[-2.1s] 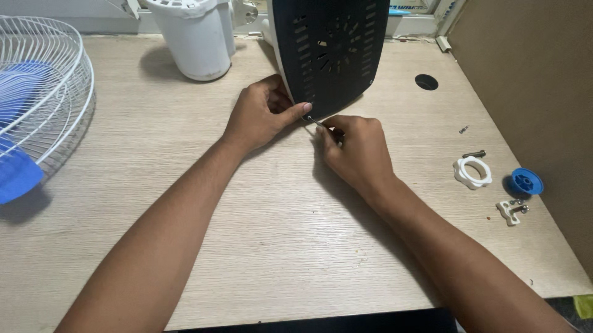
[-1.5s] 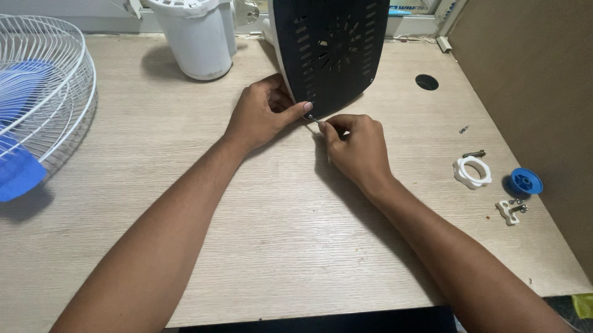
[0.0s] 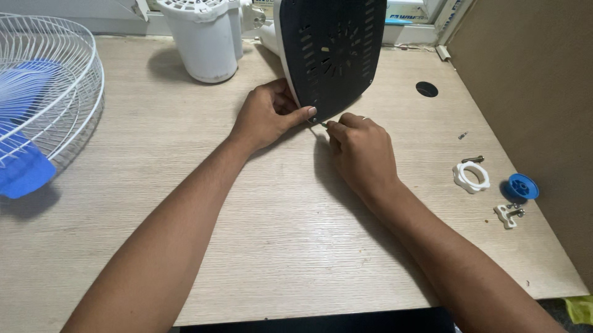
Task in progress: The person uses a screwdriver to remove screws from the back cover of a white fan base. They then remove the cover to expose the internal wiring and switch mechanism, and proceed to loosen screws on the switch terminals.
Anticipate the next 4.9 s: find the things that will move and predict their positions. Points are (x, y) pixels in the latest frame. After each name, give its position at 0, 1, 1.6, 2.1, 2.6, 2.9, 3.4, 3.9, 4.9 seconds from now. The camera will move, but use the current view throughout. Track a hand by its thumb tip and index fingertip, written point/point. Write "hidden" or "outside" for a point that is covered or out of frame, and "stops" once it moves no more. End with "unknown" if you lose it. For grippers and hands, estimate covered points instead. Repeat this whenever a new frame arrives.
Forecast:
right hand: (333, 131)/(327, 127) (331, 133)/(329, 128) (331, 135)/(325, 128) (330, 130)/(340, 139) (330, 134)/(332, 132) (332, 132)/(334, 133) (330, 130)/(332, 135) (331, 129)/(329, 127) (328, 131)/(327, 127)

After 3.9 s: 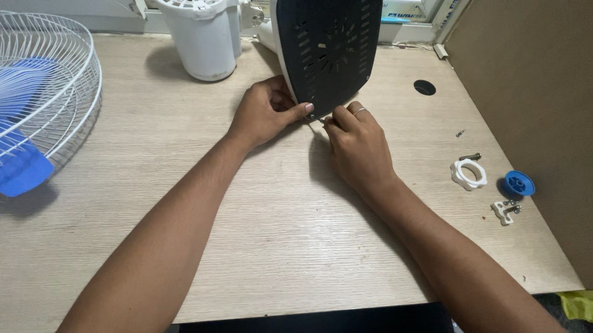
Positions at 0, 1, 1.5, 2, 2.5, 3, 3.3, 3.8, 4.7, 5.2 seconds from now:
right hand: (330, 125)/(328, 124) (326, 128)/(326, 124) (326, 126)/(334, 137) (334, 129)/(330, 125) (328, 129)/(335, 138) (329, 125)/(323, 122) (326, 133)/(322, 116) (330, 132)/(322, 124) (326, 127)/(321, 121) (328, 125)/(318, 111)

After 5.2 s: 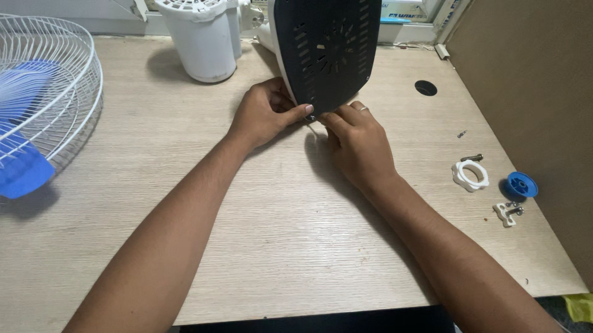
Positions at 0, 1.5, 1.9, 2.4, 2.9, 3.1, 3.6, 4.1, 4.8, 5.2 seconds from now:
small green screwdriver: (322, 123) (322, 124) (324, 123) (328, 130) (327, 134) (327, 133) (328, 138) (329, 134) (329, 134) (316, 141)
right hand: (328, 126)/(318, 113) (331, 132)/(324, 127) (329, 130)/(323, 116) (317, 134)/(322, 124) (318, 131)/(319, 122) (320, 131)/(318, 121) (328, 139)/(323, 121) (317, 137)/(317, 125) (315, 138)/(316, 126) (325, 137)/(312, 131)

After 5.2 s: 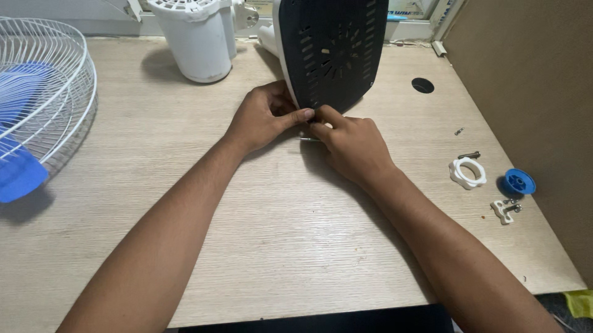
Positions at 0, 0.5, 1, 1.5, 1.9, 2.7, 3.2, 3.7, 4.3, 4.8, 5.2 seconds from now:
small green screwdriver: (313, 140) (321, 136) (467, 86) (481, 106) (477, 112) (481, 106) (471, 114) (482, 104) (478, 104) (468, 110) (463, 112)
right hand: (321, 136)/(308, 129) (314, 134)/(314, 125) (455, 83)/(452, 76) (462, 121)/(468, 116) (458, 126)/(463, 121) (456, 119)/(467, 118) (447, 127)/(462, 127) (465, 112)/(476, 111) (460, 115)/(469, 109) (451, 123)/(461, 117) (443, 129)/(454, 124)

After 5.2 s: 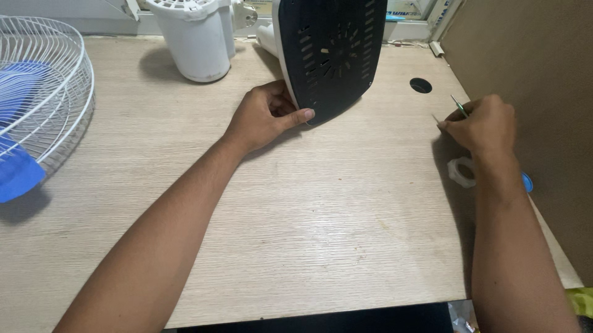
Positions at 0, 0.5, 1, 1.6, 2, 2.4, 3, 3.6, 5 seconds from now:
white fan base with black cover: (333, 53) (333, 52) (340, 49) (334, 53) (333, 53) (338, 58) (339, 57) (341, 56) (344, 57)
small green screwdriver: (462, 110) (464, 100) (429, 100) (401, 100) (392, 103) (389, 107) (378, 110) (339, 115) (324, 126)
small silver screw: (371, 84) (371, 84) (371, 84) (371, 84) (371, 84) (371, 84) (371, 84) (371, 84) (303, 116)
left hand: (313, 117)/(301, 103) (313, 116)/(301, 103) (300, 102)/(292, 98) (274, 62)/(263, 56) (304, 98)/(274, 58) (299, 102)/(275, 65) (299, 112)/(283, 72) (298, 121)/(283, 71) (302, 122)/(296, 104)
right hand: (442, 127)/(453, 122) (440, 111)/(450, 110) (408, 105)/(418, 92) (379, 101)/(409, 53) (375, 107)/(393, 74) (369, 113)/(376, 99) (366, 113)/(368, 100) (343, 121)/(338, 111) (324, 130)/(324, 131)

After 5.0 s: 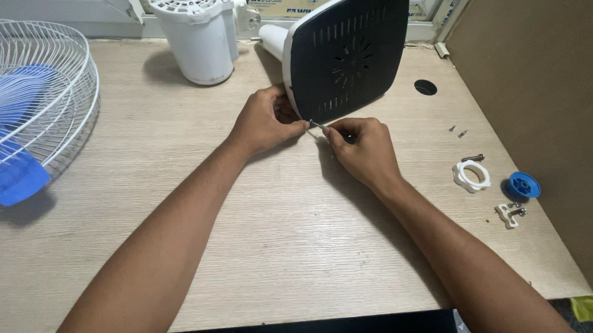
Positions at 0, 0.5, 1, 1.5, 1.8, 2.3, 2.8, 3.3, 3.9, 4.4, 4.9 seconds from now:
small green screwdriver: (329, 130) (331, 130) (320, 126) (326, 131) (325, 129) (329, 133) (320, 128) (328, 132) (319, 128) (316, 129) (327, 133)
left hand: (307, 127)/(301, 109) (299, 87)/(302, 105) (298, 86)/(300, 109) (300, 88)/(300, 109) (299, 88)/(300, 107) (298, 89)/(300, 106) (296, 88)/(300, 106) stops
right hand: (329, 134)/(329, 135) (328, 133)/(327, 130) (325, 138)/(322, 125) (329, 135)/(335, 144) (329, 136)/(330, 139) (327, 138)/(326, 127) (328, 138)/(318, 125) (320, 135)/(322, 125) (319, 136)/(316, 118) (317, 135)/(312, 121) (315, 133)/(328, 137)

